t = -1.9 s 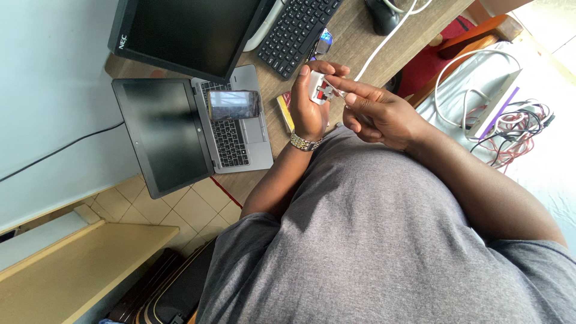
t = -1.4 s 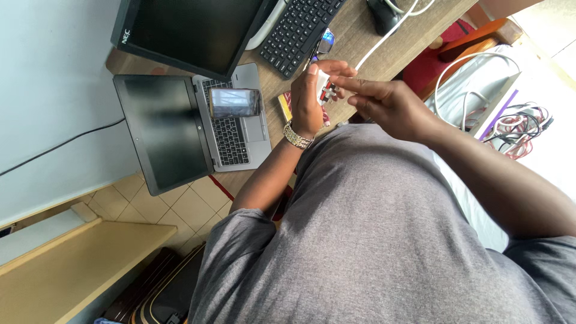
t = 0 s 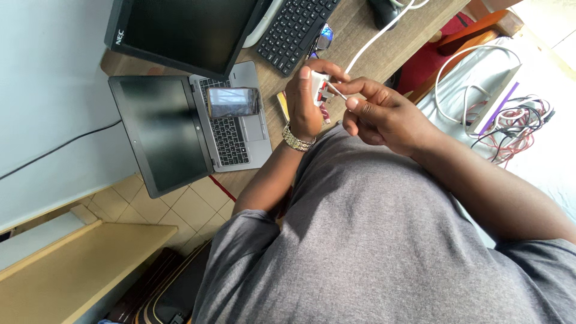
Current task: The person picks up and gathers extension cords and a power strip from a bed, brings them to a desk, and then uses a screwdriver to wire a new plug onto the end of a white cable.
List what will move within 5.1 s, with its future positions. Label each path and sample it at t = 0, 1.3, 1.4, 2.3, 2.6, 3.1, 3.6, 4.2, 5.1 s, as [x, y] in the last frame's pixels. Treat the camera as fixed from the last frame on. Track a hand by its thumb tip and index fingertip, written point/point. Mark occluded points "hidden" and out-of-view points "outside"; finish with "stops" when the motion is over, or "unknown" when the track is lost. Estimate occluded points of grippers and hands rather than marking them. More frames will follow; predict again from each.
white three-pin plug with cable: [320, 89] [334, 52] [334, 50] [341, 15] [341, 33] [304, 63] [289, 126] [293, 109] [337, 58]
clear-handled screwdriver: [345, 98] hidden hidden [362, 25] [349, 44] [329, 74] [306, 145] hidden hidden
red fuse holder: [321, 92] [335, 57] [334, 54] [343, 21] [329, 50] [308, 93] [290, 129] hidden hidden
left hand: [299, 68]/[332, 71] [311, 31]/[345, 30] [312, 25]/[346, 30] outside [326, 3]/[351, 4] [282, 46]/[318, 37] [274, 102]/[309, 110] [273, 90]/[314, 87] [323, 42]/[352, 31]
right hand: [352, 97]/[334, 91] [376, 44]/[350, 33] [375, 37]/[354, 27] [378, 23]/[357, 26] [374, 39]/[359, 33] [338, 77]/[321, 74] [306, 150]/[300, 137] [327, 126]/[315, 112] [374, 70]/[355, 65]

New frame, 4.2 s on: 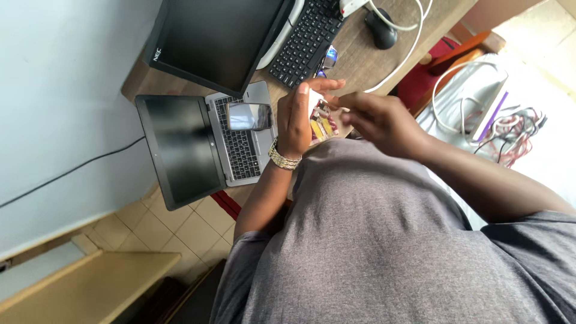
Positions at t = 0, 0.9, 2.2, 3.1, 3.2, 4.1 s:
white three-pin plug with cable: [316, 103] [354, 56] [340, 49] [331, 58] [332, 59] [339, 81]
clear-handled screwdriver: hidden hidden [370, 66] [366, 45] [366, 46] [394, 61]
red fuse holder: hidden hidden [340, 49] [334, 61] [336, 62] [340, 82]
left hand: [299, 85]/[333, 83] [343, 41]/[364, 34] [317, 32]/[344, 32] [303, 36]/[341, 46] [305, 37]/[343, 47] [324, 56]/[357, 68]
right hand: [346, 117]/[335, 104] [386, 65]/[369, 63] [384, 69]/[354, 58] [386, 59]/[367, 40] [387, 59]/[367, 40] [389, 70]/[372, 68]

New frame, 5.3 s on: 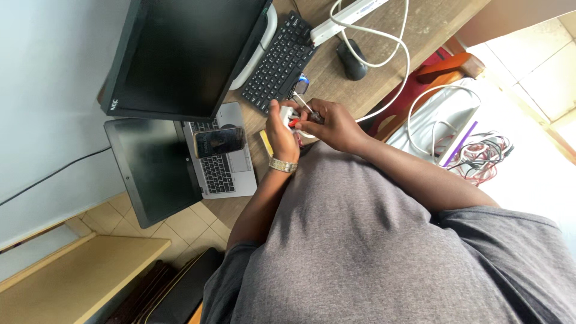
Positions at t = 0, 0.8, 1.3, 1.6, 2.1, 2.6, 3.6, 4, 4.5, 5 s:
white three-pin plug with cable: [289, 117] [283, 117] [296, 127] [297, 127] [302, 136] [305, 141] [314, 134] [318, 138] [320, 135] [316, 132]
clear-handled screwdriver: [309, 108] [342, 125] [350, 139] [356, 128] [375, 126] [385, 134] [377, 130] [377, 143] [380, 136] [387, 124]
red fuse holder: [294, 122] [321, 116] [318, 124] [318, 126] [329, 136] [334, 141] [341, 138] [346, 144] [348, 142] [342, 138]
small cartridge fuse: hidden [321, 113] [318, 121] [319, 125] [329, 138] [331, 145] [337, 141] [348, 142] [351, 139] [352, 134]
left hand: [270, 103]/[294, 108] [265, 98]/[287, 107] [318, 129]/[317, 117] [316, 132]/[317, 121] [323, 141]/[326, 129] [328, 147]/[330, 136] [333, 135]/[332, 130] [339, 143]/[338, 137] [342, 140]/[340, 132] [338, 136]/[335, 130]
right hand: [300, 127]/[306, 122] [327, 123]/[336, 121] [321, 129]/[340, 128] [327, 139]/[335, 126] [340, 144]/[341, 126] [342, 148]/[348, 133] [352, 149]/[346, 123] [351, 154]/[352, 129] [353, 151]/[354, 128] [361, 138]/[360, 130]

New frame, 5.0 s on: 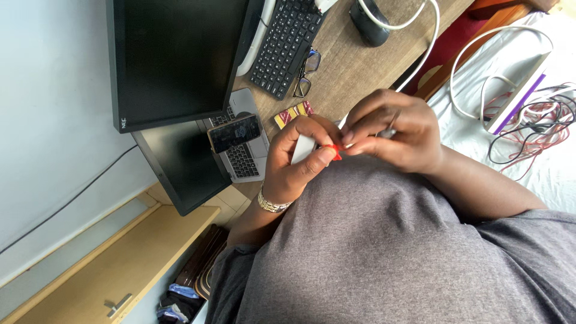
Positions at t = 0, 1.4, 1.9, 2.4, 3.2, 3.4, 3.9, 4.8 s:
white three-pin plug with cable: [304, 148] [297, 134] [280, 123] [279, 132] [276, 144] [267, 156] [249, 207] [251, 216]
clear-handled screwdriver: [388, 131] [379, 122] [393, 95] [391, 97] [387, 110] [377, 131] [344, 197] [327, 217]
red fuse holder: [335, 152] [324, 129] [280, 124] [268, 137] [275, 146] [264, 157] [250, 204] [249, 208]
small cartridge fuse: [347, 146] [336, 131] [358, 101] [350, 107] [346, 116] [340, 137] [315, 198] [300, 221]
left hand: [329, 151]/[326, 143] [328, 138]/[318, 127] [281, 133]/[280, 119] [261, 140]/[266, 128] [266, 154]/[268, 141] [256, 164]/[258, 151] [242, 210]/[244, 203] [244, 213]/[245, 211]
right hand: [356, 150]/[356, 140] [347, 135]/[340, 125] [365, 109]/[359, 99] [364, 111]/[363, 104] [361, 120]/[356, 115] [354, 139]/[348, 132] [325, 198]/[320, 192] [310, 218]/[307, 214]

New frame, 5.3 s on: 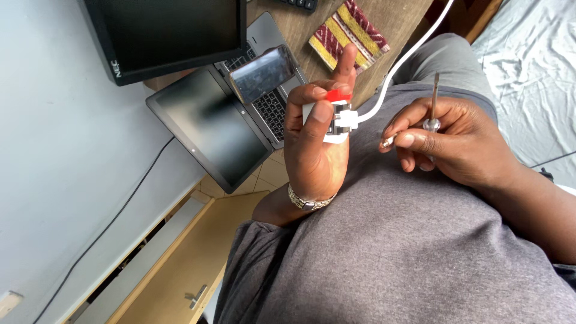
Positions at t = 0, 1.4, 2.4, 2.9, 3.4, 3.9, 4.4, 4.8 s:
white three-pin plug with cable: [330, 121] [308, 112] [367, 81] [374, 60] [381, 66] [392, 76] [396, 106] [396, 115]
clear-handled screwdriver: [432, 124] outside [427, 89] [438, 88] [513, 21] [503, 57] [493, 117] [495, 119]
red fuse holder: [337, 95] [310, 94] hidden hidden hidden hidden hidden hidden
small cartridge fuse: [390, 140] outside stops
left hand: [322, 108]/[324, 109] [301, 101]/[300, 90] [322, 66]/[334, 71] [353, 70]/[380, 50] [354, 48]/[399, 47] [366, 48]/[411, 58] [378, 72]/[416, 89] [378, 86]/[408, 92]
right hand: [404, 137]/[393, 137] outside [392, 100]/[391, 90] [410, 91]/[402, 82] [538, 36]/[529, 17] [453, 78]/[462, 69] [440, 111]/[457, 106] [444, 118]/[458, 111]

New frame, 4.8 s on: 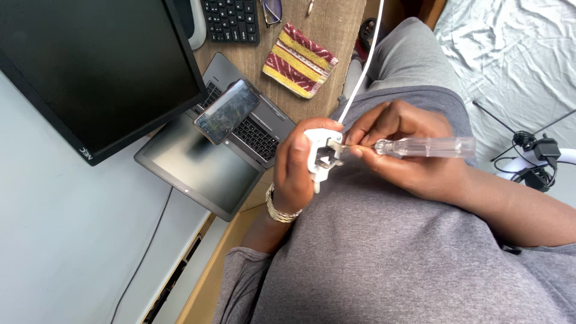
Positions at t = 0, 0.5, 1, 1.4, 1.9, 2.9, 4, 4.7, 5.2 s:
white three-pin plug with cable: [322, 152] [318, 151] [317, 157] [321, 173] [307, 170] [307, 186] [307, 173] [274, 131] [262, 146]
clear-handled screwdriver: [405, 147] [395, 131] [392, 125] [393, 131] [373, 186] [377, 189] [366, 198] [391, 87] [320, 19]
left hand: [296, 133]/[333, 126] [292, 133]/[328, 130] [290, 138]/[329, 134] [291, 156]/[331, 144] [276, 160]/[311, 142] [275, 176]/[317, 158] [276, 164]/[317, 146] [245, 127]/[273, 111] [238, 142]/[265, 127]
right hand: [359, 153]/[371, 143] [356, 147]/[363, 140] [353, 149]/[362, 143] [356, 156]/[362, 152] [331, 181]/[347, 175] [335, 192]/[348, 187] [320, 198]/[336, 191] [354, 94]/[353, 93] outside

